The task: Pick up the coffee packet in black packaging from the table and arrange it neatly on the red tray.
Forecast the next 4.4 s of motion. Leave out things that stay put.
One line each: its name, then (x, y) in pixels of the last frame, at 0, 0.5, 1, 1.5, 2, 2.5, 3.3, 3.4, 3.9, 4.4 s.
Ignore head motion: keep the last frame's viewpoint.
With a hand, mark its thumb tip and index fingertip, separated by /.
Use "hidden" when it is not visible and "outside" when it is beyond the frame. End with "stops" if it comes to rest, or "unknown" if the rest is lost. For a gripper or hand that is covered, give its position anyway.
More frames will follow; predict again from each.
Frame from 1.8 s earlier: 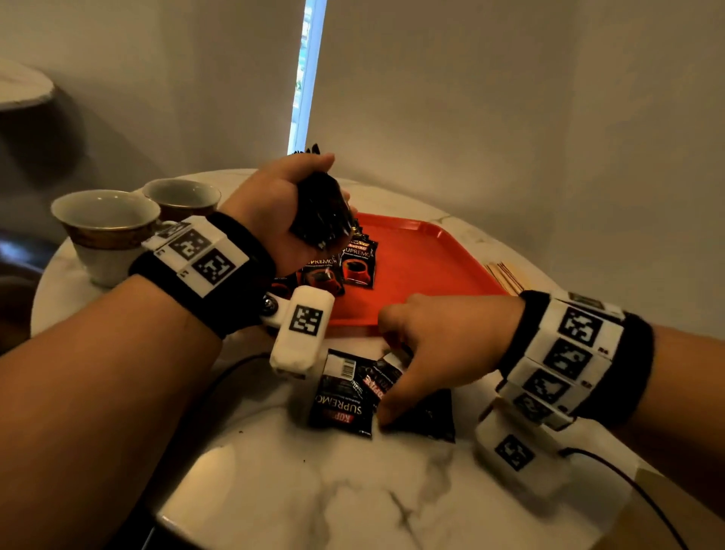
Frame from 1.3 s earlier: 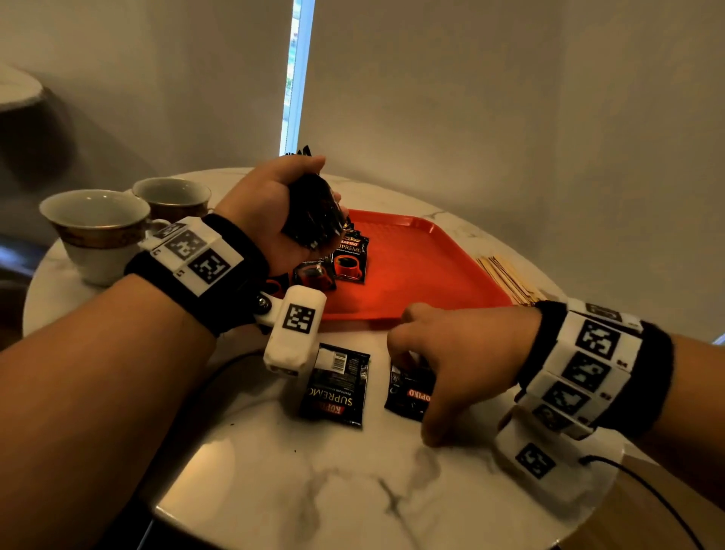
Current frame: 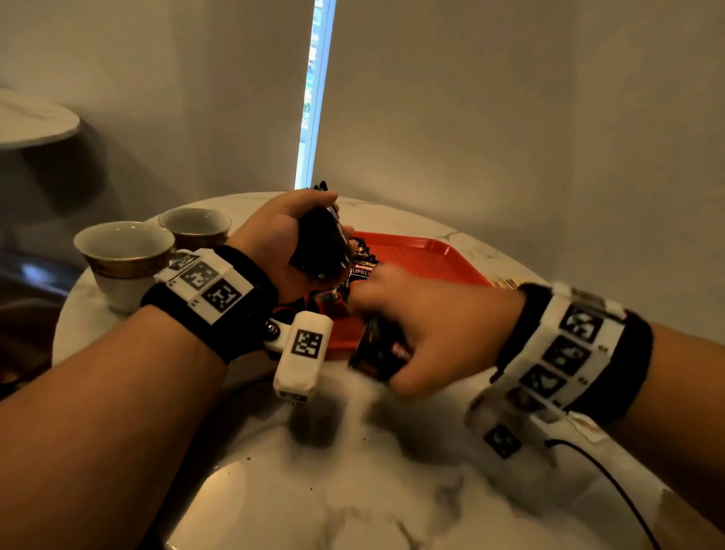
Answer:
stack of black coffee packets: (321, 240) (361, 251) (380, 251) (415, 239) (407, 249) (395, 260) (358, 244) (355, 235) (323, 206) (321, 204)
black coffee packet: hidden hidden hidden hidden hidden hidden (405, 228) (424, 203) (376, 272) (372, 279)
left hand: (340, 196)/(345, 208) (380, 221)/(400, 230) (398, 230)/(414, 227) (414, 210)/(450, 222) (419, 226)/(441, 239) (409, 228)/(422, 240) (384, 217)/(390, 232) (371, 205)/(381, 217) (333, 175)/(350, 192) (333, 173)/(344, 190)
right hand: (379, 396)/(350, 330) (343, 298)/(359, 176) (355, 306)/(370, 184) (397, 282)/(421, 182) (390, 286)/(404, 189) (396, 257)/(387, 231) (408, 235)/(405, 217) (411, 229)/(411, 230) (388, 298)/(389, 286) (384, 302)/(385, 289)

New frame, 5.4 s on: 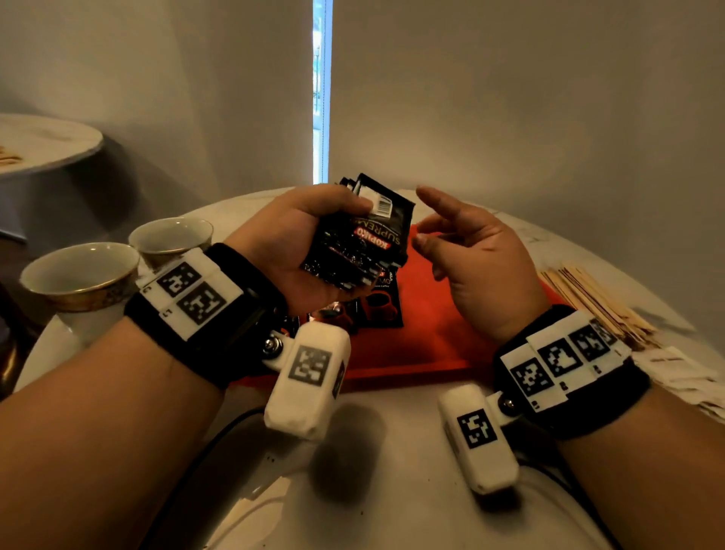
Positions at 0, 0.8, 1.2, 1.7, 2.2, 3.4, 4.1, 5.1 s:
stack of black coffee packets: (358, 236) (343, 244) (264, 203) (293, 231) (314, 243) (340, 259) (303, 225) (307, 228)
black coffee packet: (379, 218) (418, 196) (354, 260) (328, 306) (332, 312) (333, 318) stops
black coffee packet: hidden hidden hidden hidden hidden (368, 233) (383, 276) (378, 315)
left hand: (368, 208)/(391, 219) (369, 196)/(387, 228) (291, 161)/(308, 188) (324, 196)/(335, 222) (335, 227)/(352, 248) (366, 219)/(382, 240) (317, 179)/(341, 209) (322, 183)/(341, 209)
right hand: (417, 239)/(419, 189) (425, 227)/(426, 220) (373, 295)/(374, 280) (354, 328)/(353, 308) (358, 326)/(356, 311) (397, 239)/(397, 217) (412, 297)/(407, 288) (405, 321)/(404, 305)

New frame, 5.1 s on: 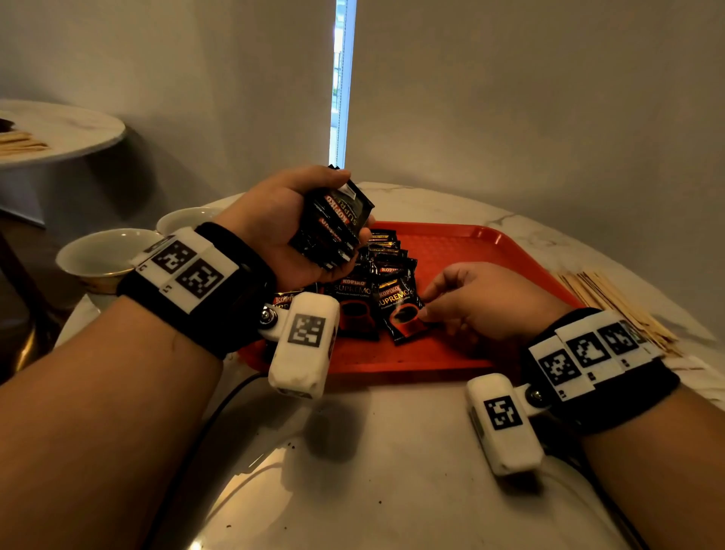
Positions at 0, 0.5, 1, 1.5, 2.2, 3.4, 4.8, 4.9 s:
stack of black coffee packets: (332, 221) (333, 221) (334, 222) (335, 222) (367, 257) (325, 244) (371, 244) (372, 253)
black coffee packet: hidden hidden hidden hidden (389, 243) (359, 309) (363, 324) (363, 324)
left hand: (350, 177)/(367, 204) (350, 175)/(367, 206) (349, 178)/(369, 207) (351, 179)/(368, 204) (398, 213)/(410, 238) (368, 213)/(362, 228) (394, 197)/(412, 223) (396, 196)/(421, 234)
right hand: (423, 318)/(423, 302) (428, 315)/(424, 298) (425, 304)/(432, 295) (419, 299)/(420, 300) (416, 260)/(408, 216) (383, 314)/(377, 297) (420, 249)/(411, 202) (420, 251)/(409, 212)

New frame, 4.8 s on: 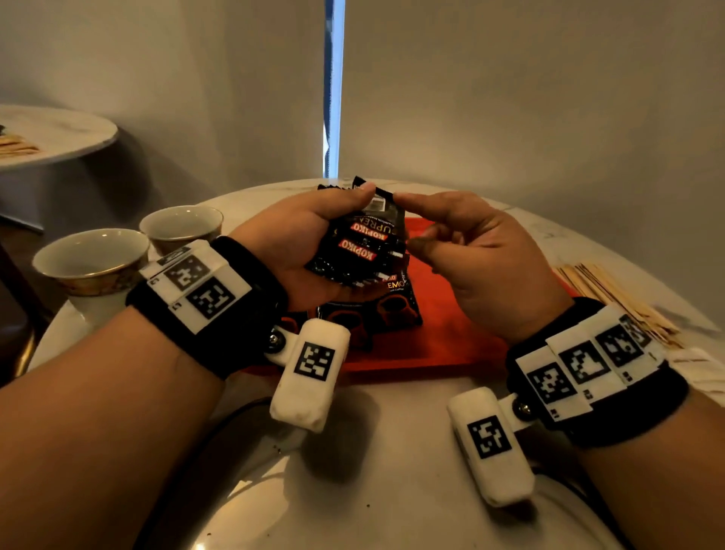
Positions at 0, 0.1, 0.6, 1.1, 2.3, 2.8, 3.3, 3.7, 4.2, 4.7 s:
stack of black coffee packets: (358, 239) (359, 248) (346, 238) (314, 218) (327, 249) (342, 233) (348, 250) (344, 254) (310, 225) (308, 223)
black coffee packet: (379, 222) (381, 231) (401, 218) (402, 287) (396, 309) (396, 308) (396, 308) (396, 308) hidden hidden
black coffee packet: hidden hidden hidden hidden hidden (361, 219) (379, 228) (393, 226) (405, 303) (399, 314)
left hand: (380, 189)/(401, 216) (382, 188)/(410, 227) (352, 203)/(388, 219) (318, 179)/(345, 188) (344, 216)/(359, 229) (348, 205)/(369, 209) (368, 217)/(384, 226) (369, 214)/(385, 225) (332, 183)/(342, 196) (330, 183)/(340, 195)
right hand: (408, 243)/(396, 194) (408, 245)/(394, 204) (412, 228)/(408, 210) (424, 288)/(408, 256) (410, 292)/(406, 273) (417, 240)/(414, 210) (400, 255)/(396, 223) (409, 235)/(402, 217) (417, 273)/(413, 262) (408, 285)/(406, 275)

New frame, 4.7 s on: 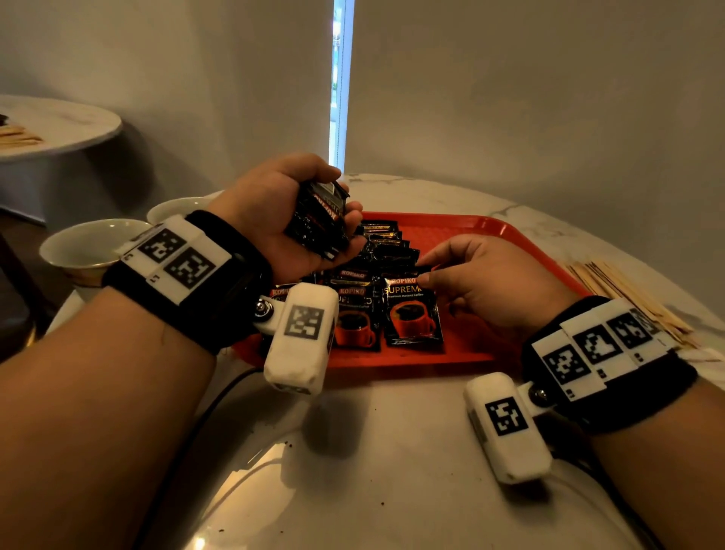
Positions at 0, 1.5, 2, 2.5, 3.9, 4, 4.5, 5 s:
stack of black coffee packets: (319, 217) (357, 245) (352, 249) (296, 206) (349, 226) (353, 224) (360, 236) (355, 248)
black coffee packet: hidden (394, 223) (402, 226) (369, 287) (358, 325) stops
black coffee packet: hidden hidden hidden hidden (365, 217) (372, 214) (383, 222) (393, 220)
left hand: (343, 175)/(353, 189) (380, 209)/(396, 215) (378, 207)/(393, 218) (322, 169)/(338, 172) (368, 212)/(387, 209) (375, 201)/(389, 211) (389, 206)/(401, 217) (387, 193)/(406, 213)
right hand: (419, 281)/(418, 271) (412, 261)/(406, 226) (417, 241)/(417, 219) (394, 271)/(394, 251) (412, 260)/(407, 239) (411, 258)/(412, 211) (405, 266)/(410, 226) (416, 244)/(416, 218)

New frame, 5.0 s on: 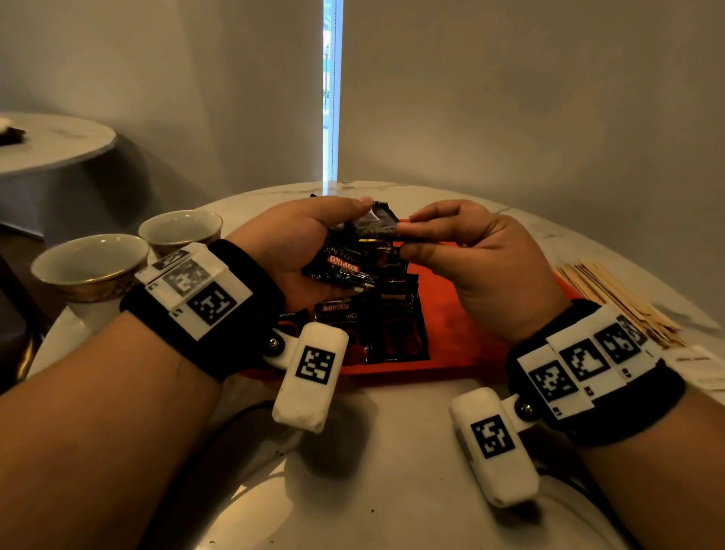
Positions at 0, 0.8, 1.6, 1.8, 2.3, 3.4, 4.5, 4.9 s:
stack of black coffee packets: (343, 257) (317, 220) (374, 231) (396, 238) (394, 231) (406, 262) (449, 241) (441, 252)
black coffee packet: (379, 229) (402, 324) (406, 330) stops
black coffee packet: hidden hidden hidden hidden (402, 224) (475, 174) (310, 165) (273, 273)
left hand: (373, 203)/(392, 221) (316, 187)/(347, 182) (373, 170)/(424, 219) (396, 176)/(443, 207) (389, 202)/(415, 213) (404, 246)/(402, 234) (309, 185)/(308, 126) (284, 258)/(293, 253)
right hand: (402, 252)/(400, 227) (406, 291)/(404, 281) (399, 305)/(418, 208) (392, 300)/(412, 234) (423, 255)/(407, 196) (484, 187)/(490, 185) (452, 232)/(444, 227) (439, 245)/(428, 239)

